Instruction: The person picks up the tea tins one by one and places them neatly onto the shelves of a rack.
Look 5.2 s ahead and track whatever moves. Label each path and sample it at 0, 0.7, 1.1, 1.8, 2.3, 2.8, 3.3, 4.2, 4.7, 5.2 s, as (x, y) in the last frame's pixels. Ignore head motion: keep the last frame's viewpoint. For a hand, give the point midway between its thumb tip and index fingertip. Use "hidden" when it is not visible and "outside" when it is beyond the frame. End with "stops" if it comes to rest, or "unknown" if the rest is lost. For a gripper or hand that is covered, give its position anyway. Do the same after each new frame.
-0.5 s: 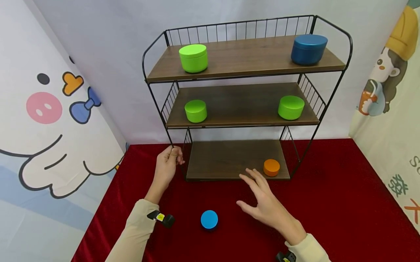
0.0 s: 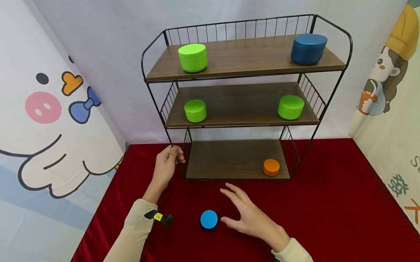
small blue round tea tin: (209, 221) (209, 221) (209, 221) (209, 221) (209, 221) (209, 221) (206, 220) (205, 215) (204, 202) (205, 191)
right hand: (218, 200) (210, 209) (209, 212) (206, 216) (206, 217) (203, 217) (202, 214) (200, 210) (200, 198) (201, 188)

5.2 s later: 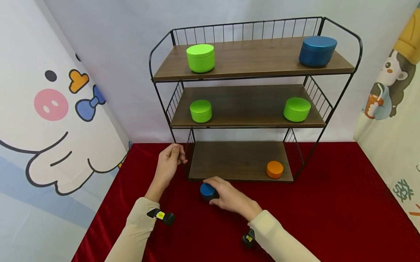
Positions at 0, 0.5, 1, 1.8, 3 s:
small blue round tea tin: (208, 191) (208, 184) (207, 179) (206, 171) (203, 169)
right hand: (204, 188) (204, 181) (203, 177) (201, 169) (199, 167)

